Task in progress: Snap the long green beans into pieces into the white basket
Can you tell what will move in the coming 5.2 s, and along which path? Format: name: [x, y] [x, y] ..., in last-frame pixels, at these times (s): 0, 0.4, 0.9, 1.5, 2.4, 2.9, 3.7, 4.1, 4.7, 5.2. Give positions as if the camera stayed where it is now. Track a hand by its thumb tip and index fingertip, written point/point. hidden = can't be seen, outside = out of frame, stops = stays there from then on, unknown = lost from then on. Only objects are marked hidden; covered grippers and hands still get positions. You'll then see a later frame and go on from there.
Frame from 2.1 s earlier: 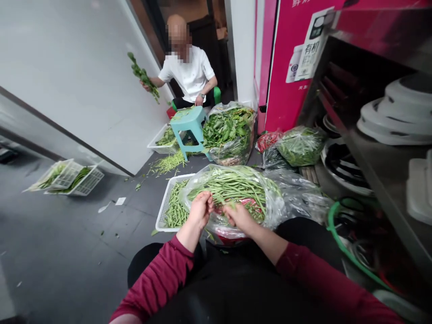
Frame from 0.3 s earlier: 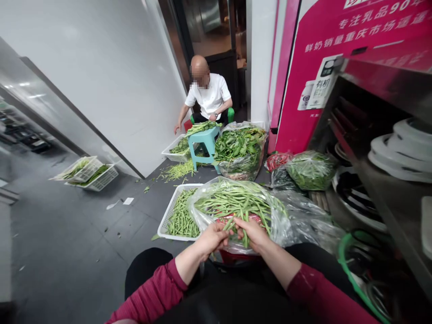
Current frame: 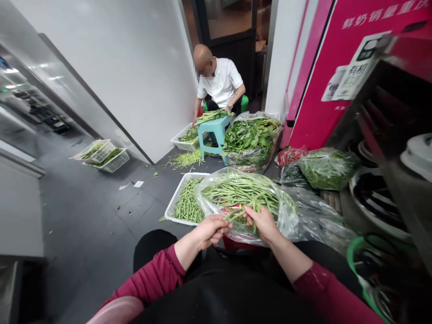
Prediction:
handful of green beans: [251, 218] [260, 219] [260, 228] [264, 216] [259, 216] [258, 220] [270, 210] [270, 203] [260, 220] [260, 224]
left hand: [231, 223]/[232, 227] [230, 207]/[232, 211] [233, 205]/[235, 203] [252, 206]/[243, 208] [242, 206]/[240, 208] [251, 214]/[252, 217] [245, 220]/[245, 224] [244, 210]/[241, 216] [239, 178]/[235, 183] [251, 198]/[247, 200]
right hand: [244, 205]/[246, 209] [252, 203]/[253, 208] [250, 218]/[245, 222] [257, 202]/[258, 206] [251, 202]/[256, 211] [253, 201]/[252, 205] [271, 193]/[273, 200] [264, 197]/[264, 204] [254, 205]/[253, 212] [249, 208]/[248, 214]

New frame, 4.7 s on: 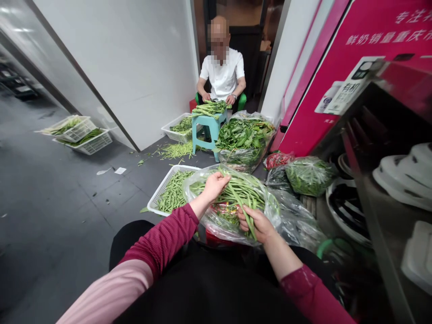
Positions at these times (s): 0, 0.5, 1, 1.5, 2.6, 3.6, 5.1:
handful of green beans: [248, 221] [248, 224] [251, 218] [248, 234] [253, 215] [250, 229] [288, 209]
left hand: [232, 176]/[227, 181] [242, 198]/[237, 199] [245, 216]/[242, 220] [240, 212]/[232, 223] [227, 207]/[228, 206] [227, 202]/[224, 200] [251, 223]/[252, 219]
right hand: [244, 205]/[242, 212] [239, 207]/[236, 213] [252, 196]/[254, 205] [238, 219]/[235, 226] [250, 200]/[251, 200] [237, 217]/[239, 221] [282, 199]/[284, 199]

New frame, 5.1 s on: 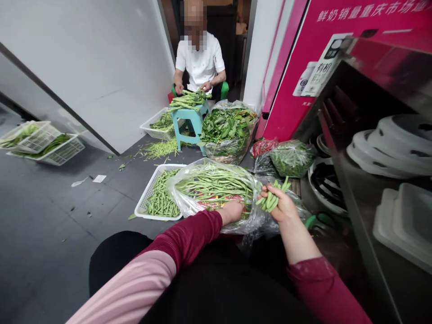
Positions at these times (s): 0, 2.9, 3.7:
handful of green beans: [273, 197] [230, 216] [232, 224]
left hand: [241, 214]/[242, 210] [224, 201]/[224, 199] [215, 192]/[214, 197]

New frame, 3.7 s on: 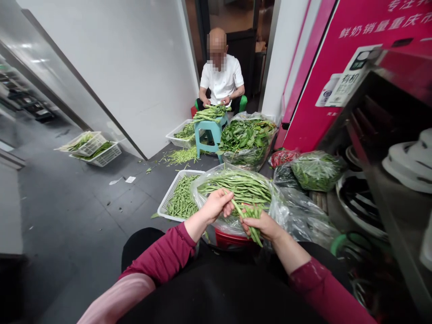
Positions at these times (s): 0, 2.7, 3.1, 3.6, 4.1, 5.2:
right hand: [243, 220]/[242, 220] [266, 206]/[262, 204] [259, 211]/[263, 209] [225, 193]/[232, 198] [239, 203]/[243, 212] [229, 213]/[230, 217]

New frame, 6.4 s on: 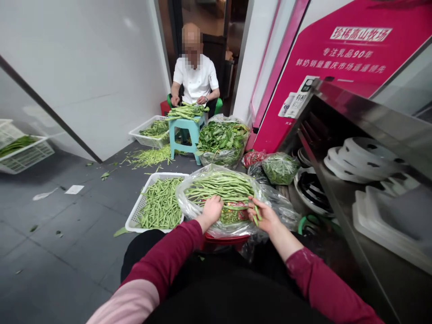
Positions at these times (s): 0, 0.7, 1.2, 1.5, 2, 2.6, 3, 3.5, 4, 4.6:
handful of green beans: [256, 212] [242, 224] [250, 203] [256, 201] [258, 209] [256, 212] [252, 216] [262, 212] [262, 210] [250, 217]
left hand: [219, 207]/[222, 205] [229, 216]/[227, 214] [238, 230]/[234, 235] [238, 204]/[239, 202] [255, 205]/[255, 202] [242, 186]/[240, 191] [253, 202]/[249, 205] [216, 202]/[218, 201] [217, 212]/[218, 210] [234, 215]/[231, 214]
right hand: [251, 200]/[250, 199] [233, 206]/[235, 212] [243, 200]/[243, 206] [253, 192]/[249, 194] [250, 192]/[249, 200] [245, 198]/[245, 208] [244, 196]/[243, 207] [253, 194]/[255, 202] [255, 193]/[259, 197] [247, 200]/[242, 201]

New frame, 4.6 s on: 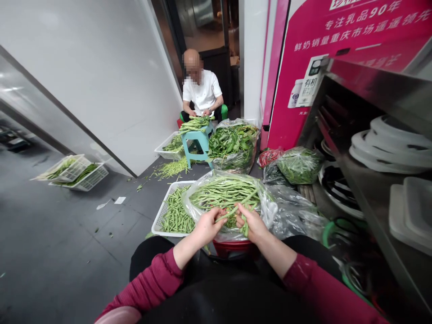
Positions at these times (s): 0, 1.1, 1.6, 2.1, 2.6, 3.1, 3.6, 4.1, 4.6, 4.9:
handful of green beans: [244, 221] [256, 219] [251, 222] [254, 217] [248, 234] [251, 221] [244, 219] [245, 218] [249, 221] [247, 223]
left hand: [226, 219]/[225, 218] [229, 184]/[231, 191] [242, 200]/[241, 204] [246, 212]/[246, 212] [234, 215]/[234, 219] [227, 206]/[228, 205] [233, 215]/[236, 209] [238, 232]/[236, 243] [227, 198]/[225, 212] [225, 183]/[224, 190]
right hand: [239, 204]/[237, 205] [245, 199]/[247, 210] [240, 204]/[238, 211] [246, 198]/[246, 206] [233, 221]/[234, 224] [243, 203]/[247, 206] [238, 202]/[241, 206] [241, 203]/[241, 205] [238, 208]/[241, 212] [238, 209]/[237, 217]

